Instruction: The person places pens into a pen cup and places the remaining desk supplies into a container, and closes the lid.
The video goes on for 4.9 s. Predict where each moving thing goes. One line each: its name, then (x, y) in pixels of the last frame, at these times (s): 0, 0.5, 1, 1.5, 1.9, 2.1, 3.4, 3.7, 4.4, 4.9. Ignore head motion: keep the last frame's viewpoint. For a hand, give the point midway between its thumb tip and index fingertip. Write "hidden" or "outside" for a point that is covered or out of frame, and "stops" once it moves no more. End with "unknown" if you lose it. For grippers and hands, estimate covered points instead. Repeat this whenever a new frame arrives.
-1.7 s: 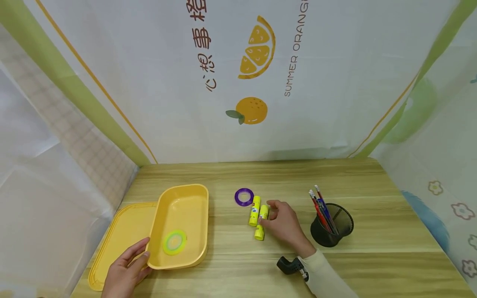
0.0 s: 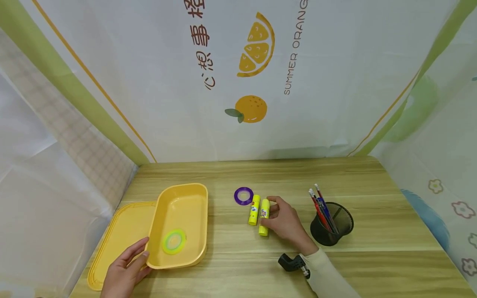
yellow glue stick: (265, 218) (261, 211) (250, 209) (231, 211) (216, 215) (210, 216) (184, 219) (178, 221) (173, 221) (173, 224)
right hand: (260, 211) (257, 204) (245, 201) (226, 203) (210, 207) (204, 208) (178, 212) (171, 214) (168, 215) (168, 217)

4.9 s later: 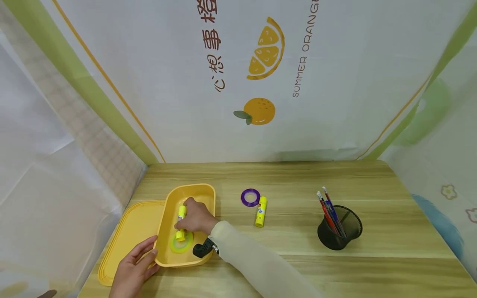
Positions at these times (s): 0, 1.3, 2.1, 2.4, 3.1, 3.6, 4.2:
right hand: (176, 216) (172, 208) (194, 199) (209, 195) (249, 195) (255, 199) (257, 206)

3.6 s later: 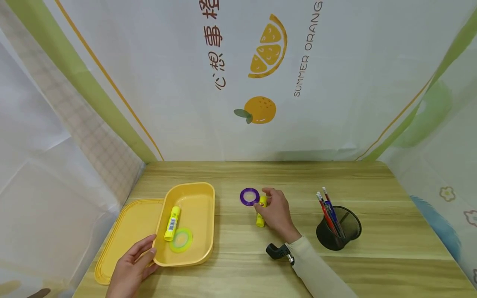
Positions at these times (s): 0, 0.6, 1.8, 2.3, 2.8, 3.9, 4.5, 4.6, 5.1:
yellow glue stick: (262, 211) (262, 211) (261, 208) (256, 202) (248, 199) (218, 200) (209, 205) (209, 205) (201, 208)
right hand: (255, 199) (256, 205) (256, 202) (251, 196) (244, 192) (212, 194) (203, 198) (202, 199) (194, 203)

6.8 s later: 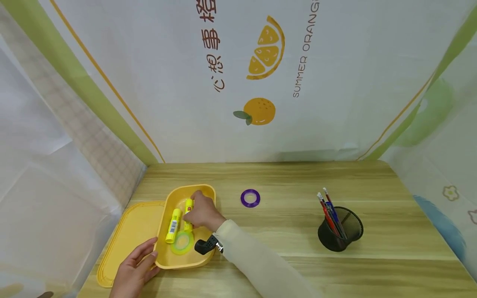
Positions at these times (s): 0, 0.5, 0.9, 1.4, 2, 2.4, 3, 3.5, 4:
right hand: (184, 210) (183, 213) (181, 212) (178, 208) (182, 197) (191, 189) (220, 183) (240, 188) (248, 192)

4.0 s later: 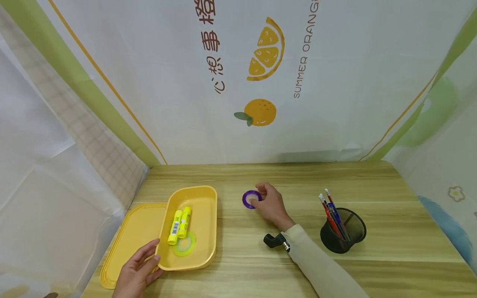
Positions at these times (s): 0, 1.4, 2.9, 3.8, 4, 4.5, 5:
purple tape roll: (252, 199) (251, 199) (245, 196) (221, 208) (214, 213) (200, 225) (189, 236)
right hand: (249, 194) (246, 199) (238, 195) (214, 208) (207, 213) (192, 225) (181, 235)

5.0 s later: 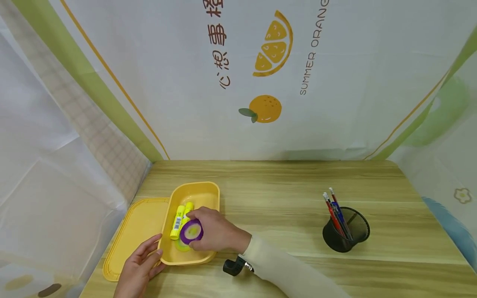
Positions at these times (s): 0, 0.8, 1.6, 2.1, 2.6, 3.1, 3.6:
purple tape roll: (192, 232) (188, 240) (193, 247) stops
left hand: (159, 242) (159, 242) (160, 241) (160, 241) (159, 241) (153, 241) (137, 236)
right hand: (184, 231) (182, 240) (182, 239) (180, 235) (181, 229) (195, 222) (208, 221)

